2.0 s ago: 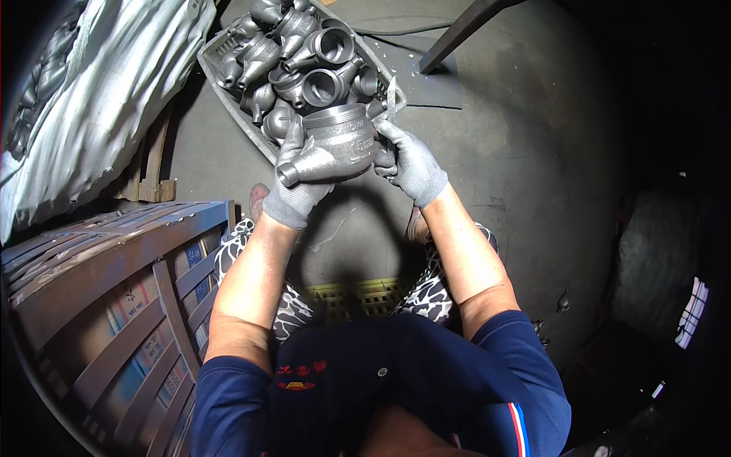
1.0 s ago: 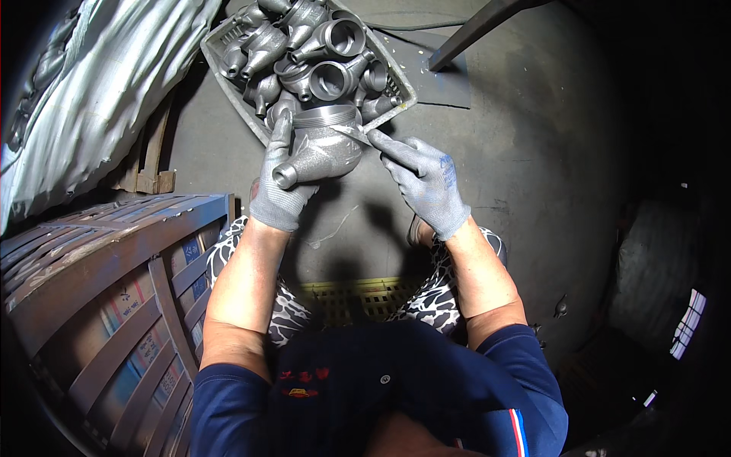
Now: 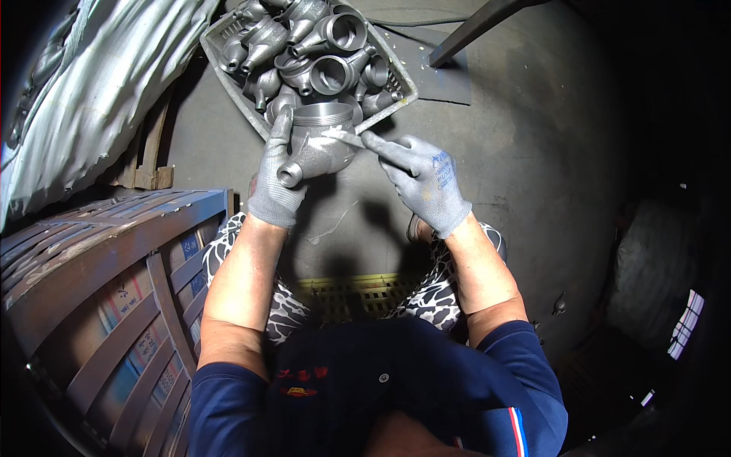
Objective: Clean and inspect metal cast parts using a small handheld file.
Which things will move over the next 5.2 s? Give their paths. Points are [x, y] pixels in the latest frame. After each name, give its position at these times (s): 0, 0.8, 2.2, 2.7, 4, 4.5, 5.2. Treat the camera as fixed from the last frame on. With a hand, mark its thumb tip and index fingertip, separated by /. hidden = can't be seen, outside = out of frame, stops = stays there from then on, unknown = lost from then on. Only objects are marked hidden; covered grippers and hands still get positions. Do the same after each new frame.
small flat metal hand file: [356, 141] [373, 109] [357, 156] [456, 113] [433, 112] [416, 112] [440, 109]
silver cast metal pipe fitting: [321, 141] [338, 152] [332, 127] [355, 115] [354, 115] [346, 124] [348, 128]
left hand: [283, 109]/[314, 103] [303, 114]/[342, 113] [285, 113]/[307, 104] [294, 117]/[301, 105] [290, 104]/[303, 104] [288, 102]/[293, 95] [291, 109]/[309, 111]
right hand: [387, 162]/[370, 138] [355, 153]/[360, 108] [340, 179]/[345, 133] [417, 135]/[402, 110] [413, 114]/[398, 133] [408, 112]/[396, 149] [410, 118]/[394, 117]

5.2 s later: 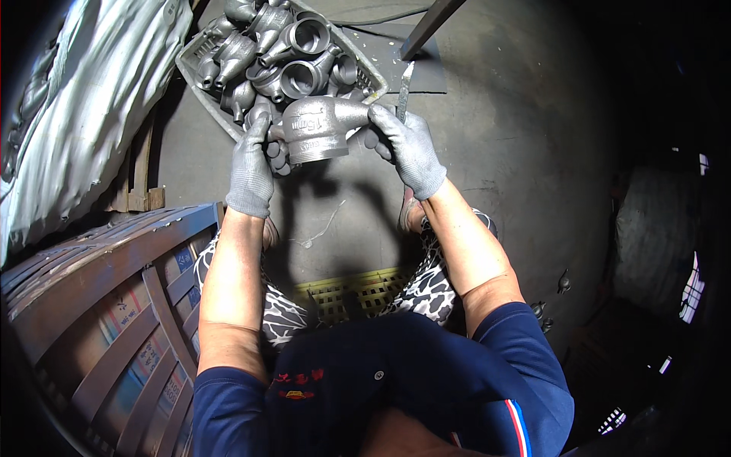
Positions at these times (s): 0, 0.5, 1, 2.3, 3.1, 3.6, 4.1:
small flat metal hand file: [403, 96] [415, 99] [407, 113] [324, 143] [313, 143] [320, 144] [323, 135]
silver cast metal pipe fitting: [318, 127] [322, 128] [325, 139] [279, 103] [279, 108] stops
left hand: [262, 117]/[281, 116] [274, 120]/[278, 119] [279, 127]/[291, 117] [275, 136]/[274, 102] [282, 147]/[278, 113] [287, 141]/[289, 116] [286, 143]/[288, 116]
right hand: [374, 108]/[360, 110] [379, 110]/[369, 117] [369, 131]/[368, 119] [357, 168]/[336, 133] [351, 163]/[323, 140] [350, 161]/[328, 140] [351, 157]/[331, 137]

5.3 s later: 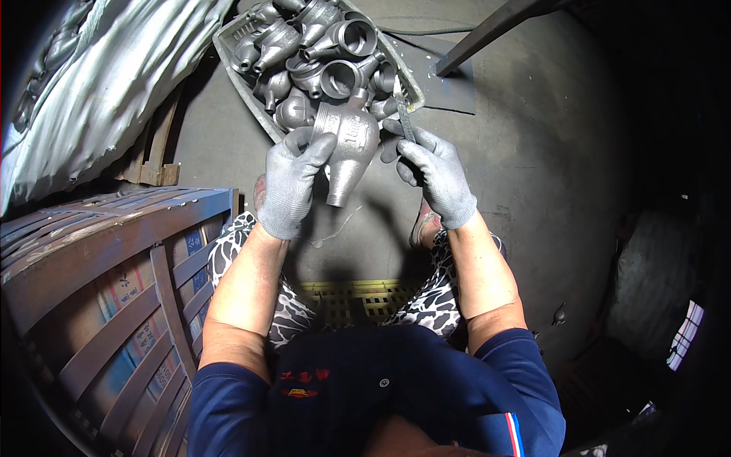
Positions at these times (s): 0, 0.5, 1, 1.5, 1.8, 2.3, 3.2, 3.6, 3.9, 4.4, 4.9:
small flat metal hand file: [404, 118] [410, 116] [412, 117] [351, 130] [333, 160] [441, 104] [430, 112] [431, 108] [404, 114] [409, 94] [407, 134]
silver cast metal pipe fitting: [347, 139] [353, 135] [352, 134] [358, 135] [358, 136] [373, 150] hidden hidden hidden hidden hidden
silver cast metal pipe fitting: [348, 39] [348, 39] [348, 39] [348, 39] [348, 39] [348, 39] [348, 39] [348, 39] [348, 39] [353, 75] [360, 105]
left hand: [327, 138]/[331, 138] [333, 144]/[336, 129] [337, 141]/[339, 124] [353, 166]/[355, 140] [347, 172]/[359, 150] [349, 147]/[351, 132] unknown
right hand: [402, 144]/[387, 129] [408, 142]/[394, 125] [409, 142]/[395, 125] [377, 149]/[367, 112] [364, 174]/[347, 143] [432, 129]/[418, 108] [413, 129]/[398, 110] [408, 126]/[399, 103] [405, 140]/[392, 116] [405, 127]/[389, 115] [406, 114]/[391, 108]

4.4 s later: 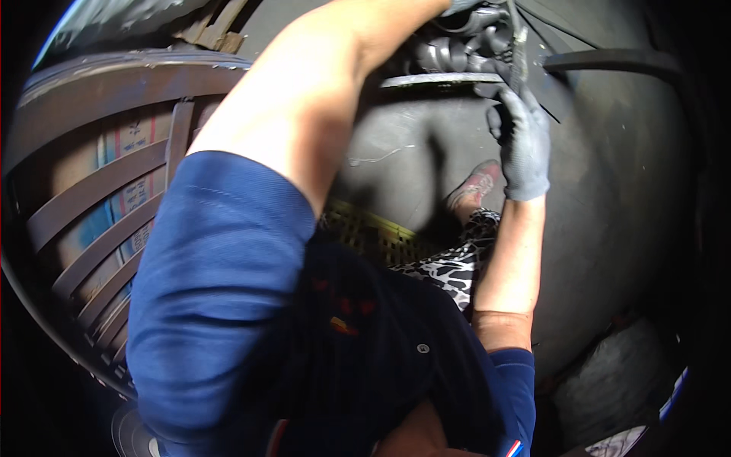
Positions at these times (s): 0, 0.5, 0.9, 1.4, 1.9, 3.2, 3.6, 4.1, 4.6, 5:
small flat metal hand file: [519, 59] [498, 96] [511, 82] [525, 67] [538, 71] [520, 77] [517, 77] [491, 76] [464, 72] [466, 76]
silver cast metal pipe fitting: [459, 16] [460, 44] [458, 85] [464, 90] [453, 65] [444, 43] [445, 37] [434, 36] [432, 48] [424, 48]
left hand: outside outside [436, 86]/[448, 78] [435, 106]/[460, 89] [408, 43]/[434, 43] [393, 24]/[434, 22] [392, 23]/[423, 17] [395, 27]/[416, 17] [387, 38]/[413, 29] [375, 36]/[401, 30]
right hand: [501, 88]/[488, 68] [508, 76]/[494, 63] [514, 81]/[500, 79] [497, 77]/[496, 64] [512, 85]/[508, 64] [485, 98]/[482, 79] [481, 92]/[476, 80] [471, 92]/[474, 75] [478, 109]/[481, 72] [481, 116]/[478, 83]

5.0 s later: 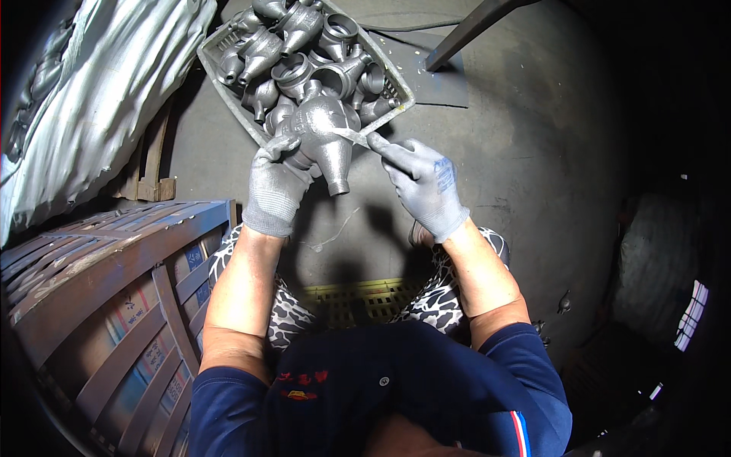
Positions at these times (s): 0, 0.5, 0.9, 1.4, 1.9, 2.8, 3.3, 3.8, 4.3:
small flat metal hand file: [362, 139] [364, 145] [389, 140] [380, 125] [369, 120] [380, 134] [416, 116] [440, 106] [441, 111]
silver cast metal pipe fitting: [322, 131] [320, 131] [323, 134] [339, 144] [340, 145] [339, 124] [361, 138] [371, 150] [366, 155]
left hand: [280, 141]/[298, 124] [284, 143]/[294, 136] [288, 144]/[298, 137] [310, 152]/[319, 130] [315, 152]/[323, 129] [341, 158]/[343, 134] [352, 179]/[361, 157] [346, 176]/[362, 158] [352, 176]/[367, 160]
right hand: [390, 165]/[373, 140] [389, 166]/[374, 143] [383, 161]/[380, 130] [357, 154]/[371, 111] [354, 157]/[372, 109] [379, 150]/[358, 161] [396, 137]/[383, 120] [407, 129]/[396, 104] [405, 135]/[392, 126]

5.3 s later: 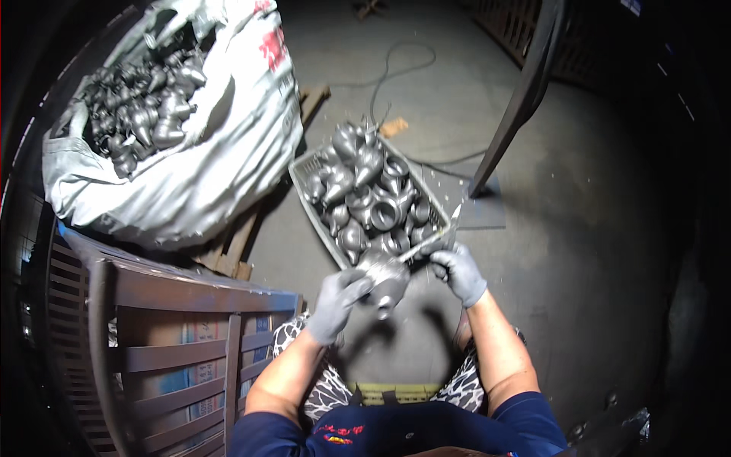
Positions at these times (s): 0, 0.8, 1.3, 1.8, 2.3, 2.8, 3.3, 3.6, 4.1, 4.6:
small flat metal hand file: [452, 231] [422, 238] [424, 238] [408, 223] [406, 235] [398, 231] [431, 216] [436, 214] [401, 240] [430, 232]
silver cast metal pipe fitting: [383, 280] [59, 359] hidden hidden hidden hidden hidden hidden hidden hidden
silver cast metal pipe fitting: [337, 183] [337, 183] [337, 183] [337, 183] [338, 176] [325, 182] [382, 242] [406, 252] [395, 261] [394, 240]
left hand: [370, 283]/[370, 285] [47, 358]/[49, 356] [37, 348]/[32, 338] [284, 278]/[286, 258] [329, 177]/[319, 157] [326, 185]/[329, 178] [366, 250]/[366, 230] [396, 271]/[398, 252] [386, 261]/[392, 252] [386, 252]/[390, 240]
right hand: [435, 256]/[427, 250] [423, 259]/[413, 252] [422, 257]/[412, 237] [412, 250]/[406, 232] [411, 260]/[404, 241] [408, 255]/[401, 236] [425, 229]/[415, 225] [419, 233]/[422, 227] [402, 263]/[409, 244] [434, 240]/[429, 235]

